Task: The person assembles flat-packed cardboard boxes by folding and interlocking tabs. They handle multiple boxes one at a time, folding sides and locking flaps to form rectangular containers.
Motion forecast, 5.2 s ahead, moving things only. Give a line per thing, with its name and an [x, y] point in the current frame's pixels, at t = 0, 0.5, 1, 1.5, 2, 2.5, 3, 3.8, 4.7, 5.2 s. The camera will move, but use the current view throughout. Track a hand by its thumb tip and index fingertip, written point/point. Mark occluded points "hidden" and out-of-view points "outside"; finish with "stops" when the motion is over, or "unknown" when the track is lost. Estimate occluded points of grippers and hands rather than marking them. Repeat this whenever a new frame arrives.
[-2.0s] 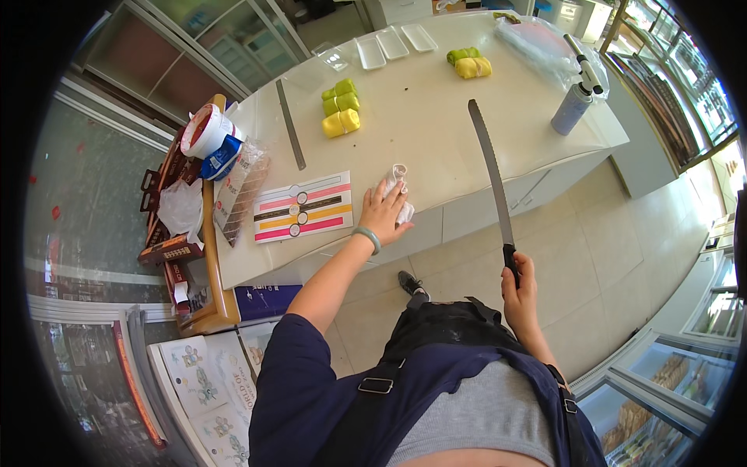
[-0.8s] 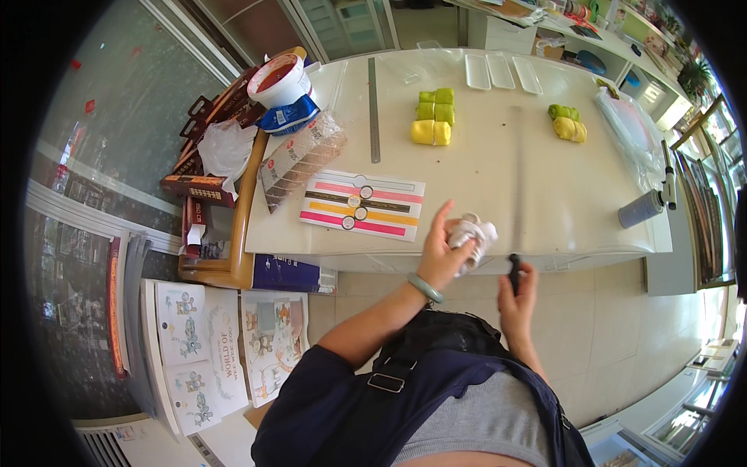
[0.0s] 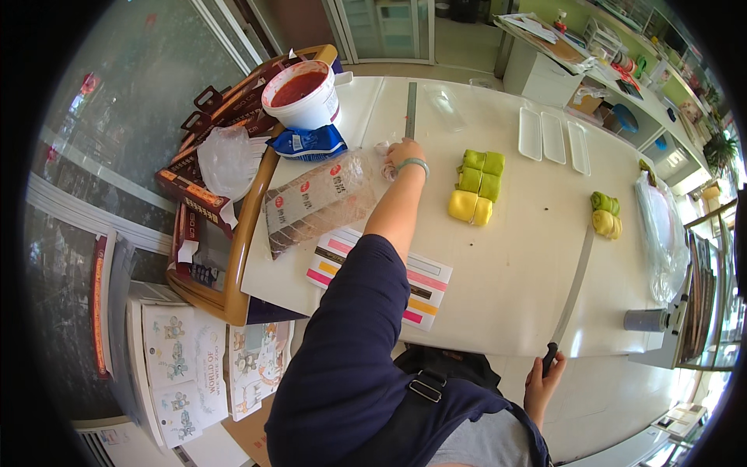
long serrated knife with black handle: [574, 292] [568, 289] [586, 280] [586, 280] [600, 270] [610, 281] stops
white wiping cloth: [389, 161] [391, 139] stops
left hand: [409, 154]/[401, 142] [435, 144]/[434, 121] [440, 326]/[448, 289] [482, 332]/[491, 296] [519, 315]/[523, 281] [559, 306]/[550, 269] [581, 269]/[577, 246] [575, 392]/[589, 382] [673, 356]/[674, 349] [687, 265]/[686, 257]
right hand: [538, 360]/[550, 353] [564, 346]/[574, 331] [557, 320]/[568, 306] [579, 313]/[589, 303] [600, 309]/[611, 295] [581, 312]/[586, 292] [579, 315]/[584, 273] [519, 457]/[520, 456] [620, 426]/[617, 426] [666, 316]/[665, 316]

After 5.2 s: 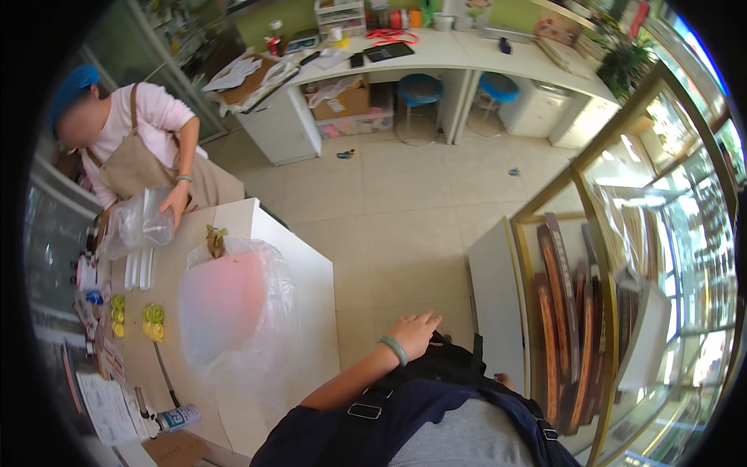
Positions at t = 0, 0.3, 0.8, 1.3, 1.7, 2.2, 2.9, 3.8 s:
left hand: [428, 336]/[436, 318] [367, 233]/[366, 216] [290, 152]/[288, 151] [243, 184]/[245, 188] [210, 193]/[214, 194] [162, 166]/[163, 166] [155, 202]/[158, 208] [129, 185]/[130, 193]
right hand: [494, 374]/[495, 372] [455, 226]/[454, 225] [396, 123]/[395, 122] [274, 64]/[269, 59] [219, 75]/[214, 71] [188, 123]/[187, 121] [137, 165]/[135, 164] [127, 179]/[122, 182]

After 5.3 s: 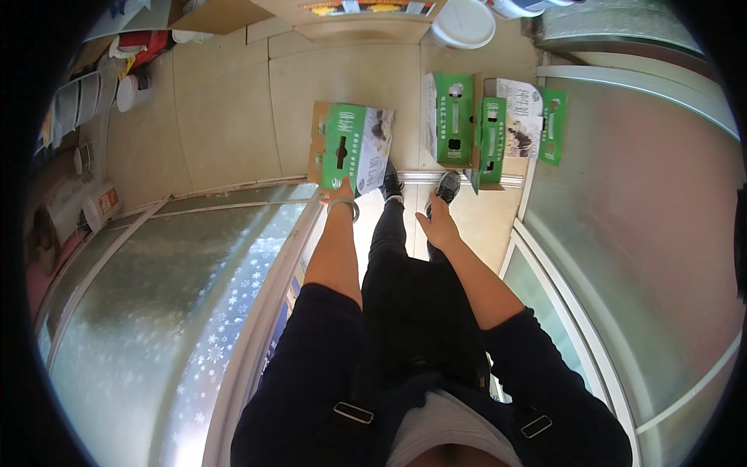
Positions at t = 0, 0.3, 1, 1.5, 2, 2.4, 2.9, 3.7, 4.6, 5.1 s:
green and white milk carton box: [353, 147] [351, 145] [361, 149] [402, 182] [418, 163] [430, 155] [452, 170] [467, 154] [456, 162] [428, 191]
brown cardboard insert: hidden hidden hidden [387, 190] [413, 184] [443, 166] [458, 165] [473, 151] [441, 155] [423, 193]
left hand: [351, 172]/[317, 185] [346, 167]/[309, 167] [352, 160]/[336, 161] [370, 212]/[319, 211] [351, 199]/[357, 188] [397, 225]/[393, 199] [407, 238]/[403, 215] [379, 196]/[390, 195] [374, 152]/[315, 99] [327, 140]/[326, 151]
right hand: [416, 214]/[433, 192] [411, 211]/[415, 199] [397, 193]/[402, 179] [447, 198]/[447, 177] [515, 196]/[524, 173] [401, 187]/[402, 167] [426, 190]/[435, 175] [448, 200]/[463, 180] [454, 224]/[460, 198] [464, 257]/[465, 250]

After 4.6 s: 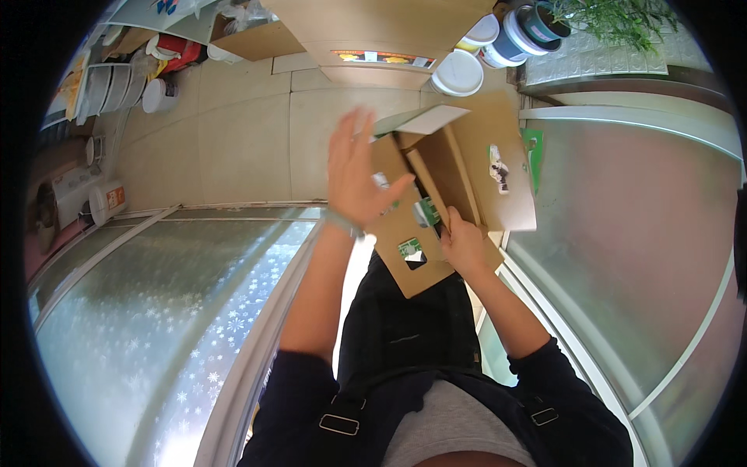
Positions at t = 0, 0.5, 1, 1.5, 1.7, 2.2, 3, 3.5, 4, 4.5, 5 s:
green and white milk carton box: [446, 193] [422, 216] [438, 221] [349, 191] [342, 183] [384, 209] [404, 235] [400, 226] [413, 213] [351, 182] [398, 176]
brown cardboard insert: [434, 181] [420, 210] [429, 205] [474, 197] [523, 189] [497, 160] stops
brown cardboard insert: hidden hidden hidden hidden hidden hidden [386, 250] [395, 241] [409, 228] [543, 164] [523, 127]
left hand: [393, 165]/[360, 125] [354, 159]/[349, 169] [392, 195]/[386, 205] [307, 182]/[305, 192] [288, 180]/[288, 188] [325, 216]/[326, 226] [327, 238]/[326, 247] [330, 222]/[329, 232] [350, 195]/[349, 201] [302, 188]/[300, 199] [281, 169]/[286, 170]
right hand: [444, 230]/[448, 210] [452, 255]/[453, 249] [401, 194]/[397, 195] [546, 227]/[546, 213] [583, 236]/[583, 223] [396, 197]/[393, 175] [388, 265]/[381, 237] [390, 258]/[386, 221] [408, 248]/[428, 215] [527, 208]/[558, 185] [490, 234]/[503, 166]

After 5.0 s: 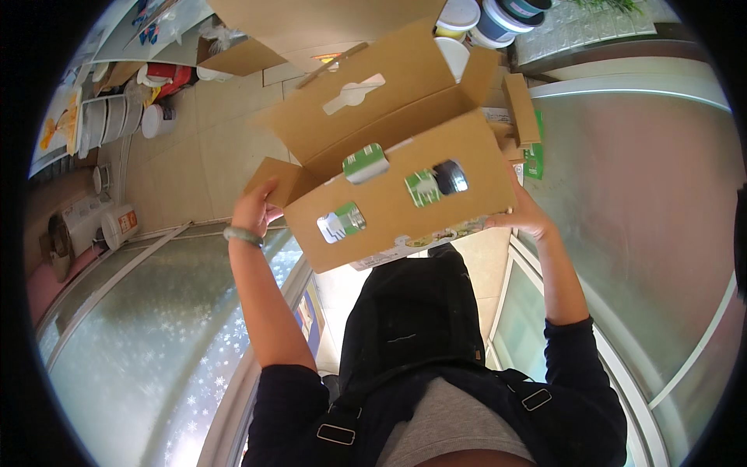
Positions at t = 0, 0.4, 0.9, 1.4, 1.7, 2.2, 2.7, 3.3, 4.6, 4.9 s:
green and white milk carton box: [383, 173] [405, 195] [402, 209] [394, 231] [409, 237] [401, 219] [409, 217] [400, 200] [341, 149] [341, 149]
left hand: [271, 179]/[277, 180] [311, 180]/[321, 178] [357, 217]/[333, 182] [352, 203]/[349, 179] [370, 202]/[363, 178] [389, 206]/[340, 176] [372, 233]/[357, 195] [374, 217]/[376, 213] [327, 239]/[317, 234] [347, 246]/[348, 242]
right hand: [483, 223]/[492, 150] [479, 207]/[473, 191] [472, 219]/[453, 230] [402, 237]/[409, 188] [418, 238]/[424, 187] [428, 234]/[429, 234] [443, 219]/[445, 218] [423, 222]/[424, 210] [394, 219]/[388, 207] [447, 237]/[445, 228]

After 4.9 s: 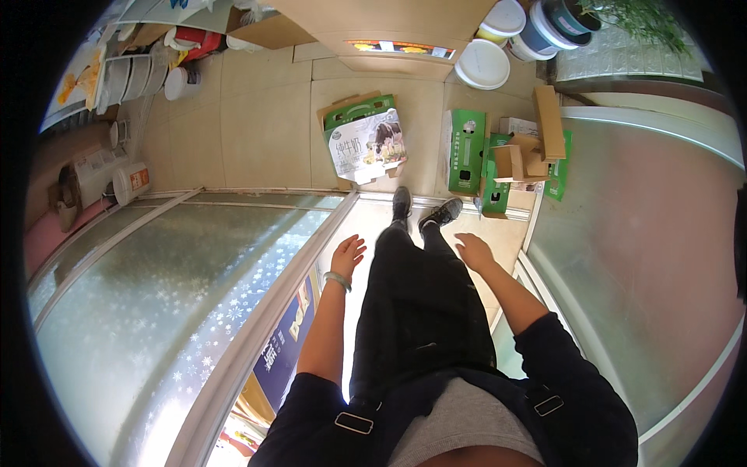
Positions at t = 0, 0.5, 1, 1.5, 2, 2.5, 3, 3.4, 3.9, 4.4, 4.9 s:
brown cardboard insert: [518, 160] [518, 160] [525, 160] [424, 125] [372, 118] [393, 115] stops
brown cardboard insert: [549, 123] [549, 123] [549, 123] [549, 123] [525, 117] [491, 115] [400, 102] stops
green and white milk carton box: [465, 151] [465, 151] [465, 151] [465, 151] [465, 151] [467, 145] [469, 140] [461, 150] [522, 175] [517, 185] [501, 195]
left hand: [354, 239]/[356, 234] [355, 203]/[352, 195] [467, 170]/[456, 158] [354, 160]/[359, 155] [345, 154]/[340, 165] [356, 190]/[337, 187] [362, 198]/[352, 191] [396, 179]/[383, 172] [452, 133]/[461, 122] [463, 148]/[467, 123] [461, 160]/[455, 157]
right hand: [457, 245]/[456, 235] [492, 226]/[518, 216] [514, 188]/[521, 185] [450, 196]/[451, 179] [499, 114]/[506, 109] [487, 183]/[486, 175] [450, 170]/[465, 156] [465, 169]/[470, 181] [568, 199]/[568, 216] [502, 236]/[520, 244] [529, 282]/[538, 268]

